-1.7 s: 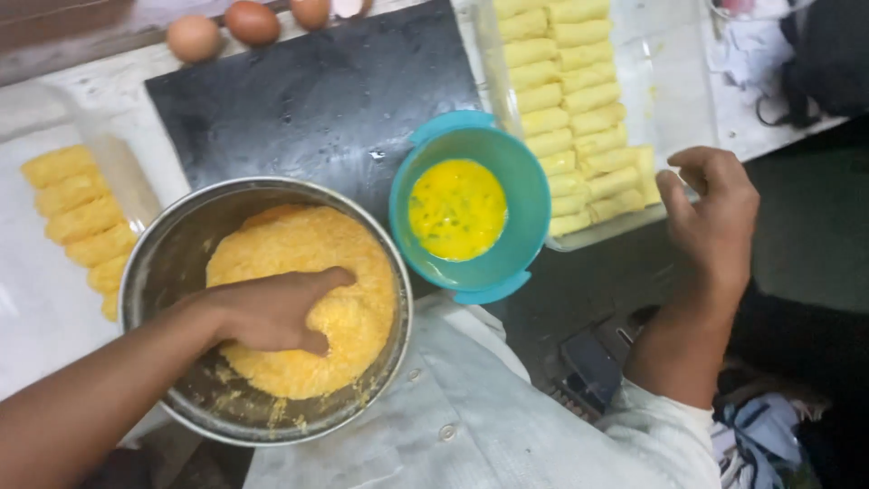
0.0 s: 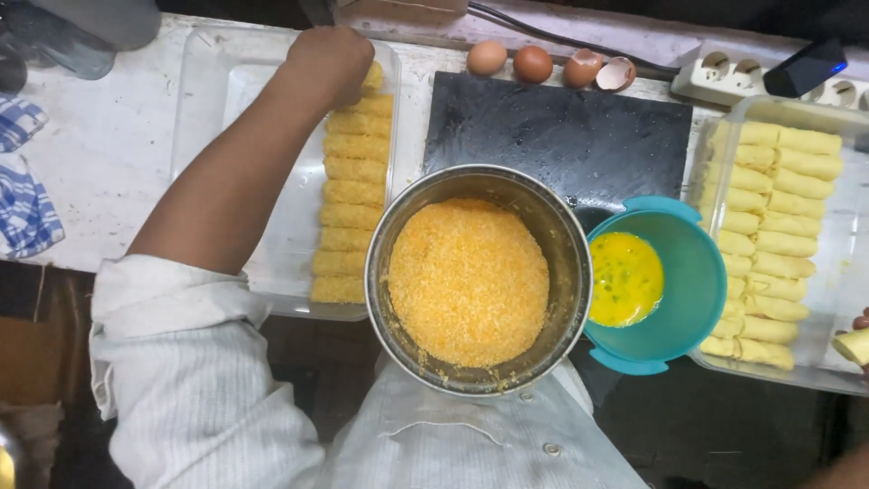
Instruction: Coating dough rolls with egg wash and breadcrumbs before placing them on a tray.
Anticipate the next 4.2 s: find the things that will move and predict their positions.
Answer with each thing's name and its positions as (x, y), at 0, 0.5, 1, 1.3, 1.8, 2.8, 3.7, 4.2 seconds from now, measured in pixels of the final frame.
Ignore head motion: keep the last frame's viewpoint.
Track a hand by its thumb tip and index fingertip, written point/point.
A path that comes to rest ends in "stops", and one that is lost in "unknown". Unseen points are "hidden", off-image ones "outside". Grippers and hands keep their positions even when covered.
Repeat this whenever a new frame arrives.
yellow dough roll: hidden (785, 313) (626, 255) (617, 260) (609, 264) (628, 268) (676, 269) (660, 272)
left hand: (343, 82)/(351, 73) (323, 59)/(314, 78) (347, 61)/(343, 51) (515, 248)/(499, 239) (494, 253)/(489, 242) (490, 252)/(482, 243) stops

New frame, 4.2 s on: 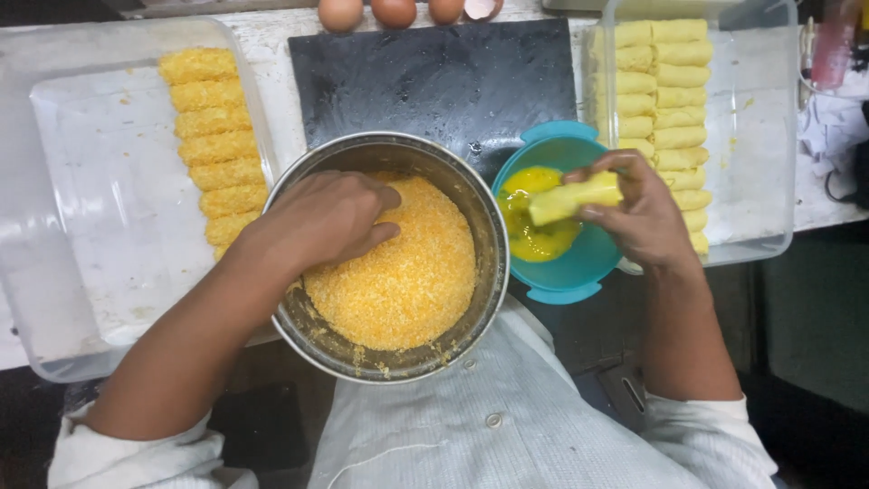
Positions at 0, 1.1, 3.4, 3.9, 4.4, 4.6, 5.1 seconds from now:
yellow dough roll: (576, 198) (394, 283) (104, 253) (134, 357) (164, 315) (171, 309) (171, 309)
yellow dough roll: (697, 243) (697, 243) (697, 243) (729, 241) (765, 238) (665, 185) (528, 205)
left hand: (395, 228)/(385, 217) (441, 259)/(460, 249) (188, 246)/(201, 203) (181, 336)/(194, 309) (183, 321)/(177, 310) (164, 301)/(147, 275) (389, 227)/(376, 226)
right hand: (579, 210)/(592, 169) (623, 239)/(622, 231) unknown

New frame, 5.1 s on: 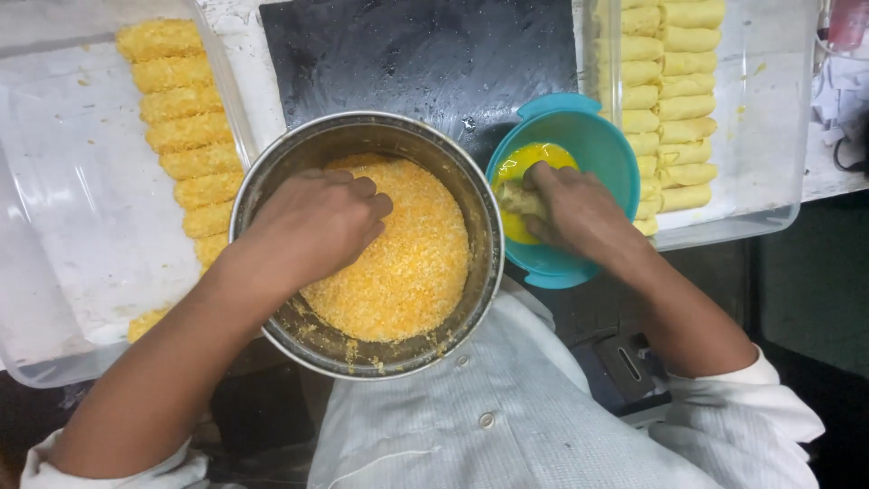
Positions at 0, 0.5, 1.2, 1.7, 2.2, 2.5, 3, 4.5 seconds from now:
yellow dough roll: (520, 200) (526, 201) (539, 200) (575, 206) (564, 193) (536, 201) (602, 218) (399, 251)
left hand: (377, 226)/(363, 224) (370, 233)/(364, 217) (367, 232)/(366, 212) (368, 235)/(361, 219) (364, 237)/(364, 210) (364, 236)/(362, 209) (379, 241)/(374, 217) (355, 278)/(355, 210)
right hand: (531, 221)/(534, 190) (531, 218)/(540, 182) (552, 206)/(554, 180) (600, 194)/(582, 188) (561, 223)/(548, 177) (531, 217)/(531, 180) (645, 185)/(643, 175) (612, 231)/(615, 222)

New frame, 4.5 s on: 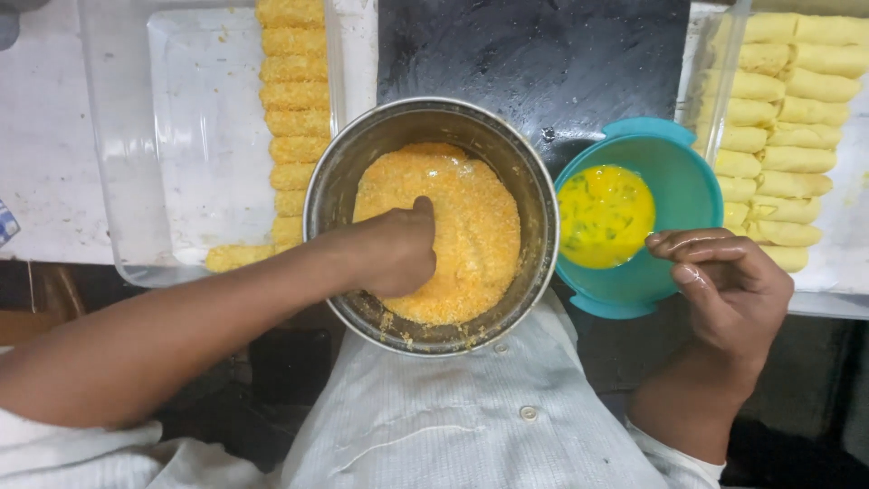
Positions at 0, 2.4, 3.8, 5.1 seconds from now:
yellow dough roll: (455, 238) (245, 237) (235, 228) (235, 228)
yellow dough roll: (785, 258) (719, 244) (617, 191) (591, 236)
left hand: (408, 253)/(423, 192) (251, 246)/(262, 223) (436, 210)/(429, 194) (434, 204)/(436, 183)
right hand: (679, 267)/(684, 259) (721, 234)/(718, 203) (630, 219)/(633, 198) (596, 261)/(607, 230)

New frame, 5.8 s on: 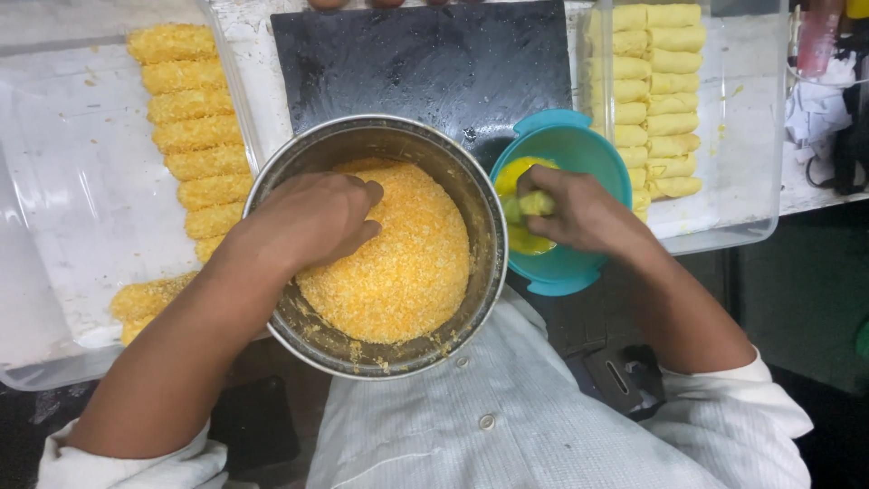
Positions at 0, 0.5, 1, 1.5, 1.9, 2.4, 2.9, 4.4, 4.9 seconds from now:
yellow dough roll: (527, 205) (525, 214) (545, 202) (602, 194) (584, 207) (397, 280) (401, 270) (403, 259) (125, 256)
yellow dough roll: (673, 187) (673, 187) (673, 187) (673, 187) (673, 187) (673, 187) (673, 187) (662, 201) (659, 196)
left hand: (369, 229)/(368, 208) (370, 229)/(368, 209) (370, 226)/(366, 205) (372, 235)/(367, 213) (374, 219)/(384, 199) (465, 224)/(459, 214) (374, 315)/(441, 247) (388, 270)/(398, 241) (115, 276)/(114, 229)
right hand: (531, 227)/(525, 193) (526, 226)/(532, 203) (523, 220)/(518, 192) (606, 212)/(615, 168) (611, 199)/(605, 196) (523, 325)/(511, 315) (582, 249)/(577, 240) (651, 219)/(652, 187) (651, 219)/(642, 180)

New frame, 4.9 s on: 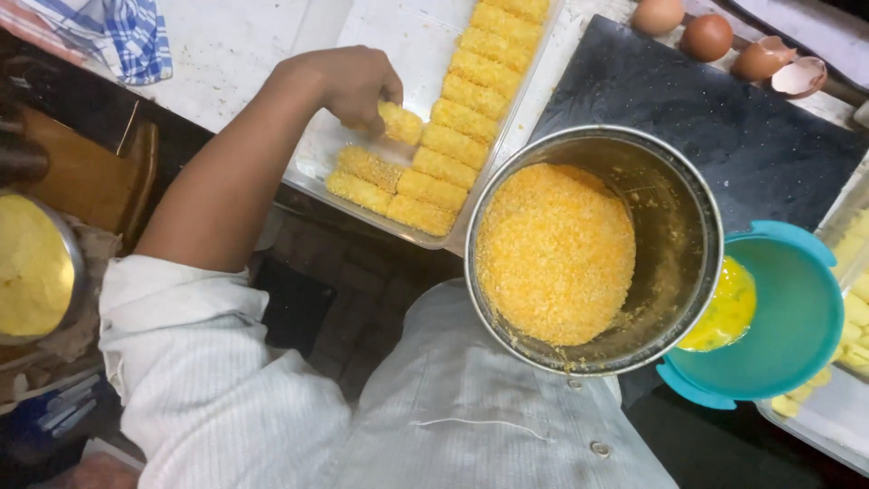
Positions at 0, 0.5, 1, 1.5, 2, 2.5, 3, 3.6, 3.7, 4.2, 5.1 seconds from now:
yellow dough roll: (395, 122) (399, 152) (404, 138) stops
yellow dough roll: (843, 380) (862, 366) (704, 286) (709, 280) (714, 277) (726, 296) (760, 309) (822, 336) (724, 307) (596, 287) (639, 292)
left hand: (382, 131)/(396, 101) (401, 155)/(421, 136) (588, 189)/(580, 198) (607, 234)/(597, 220) (617, 229)/(609, 219) (622, 228)/(619, 216) (620, 229)/(617, 216) (604, 205)/(614, 205) (608, 202)/(603, 210) (691, 295)/(673, 287) (662, 326)/(625, 286)
right hand: (811, 396)/(824, 354) (863, 388)/(836, 344) (707, 310)/(726, 293) (727, 309)/(740, 293) (732, 306)/(741, 278) (746, 299)/(734, 277) (738, 314)/(749, 279) (849, 351)/outside (760, 322)/(767, 317) (856, 378)/(851, 370) outside

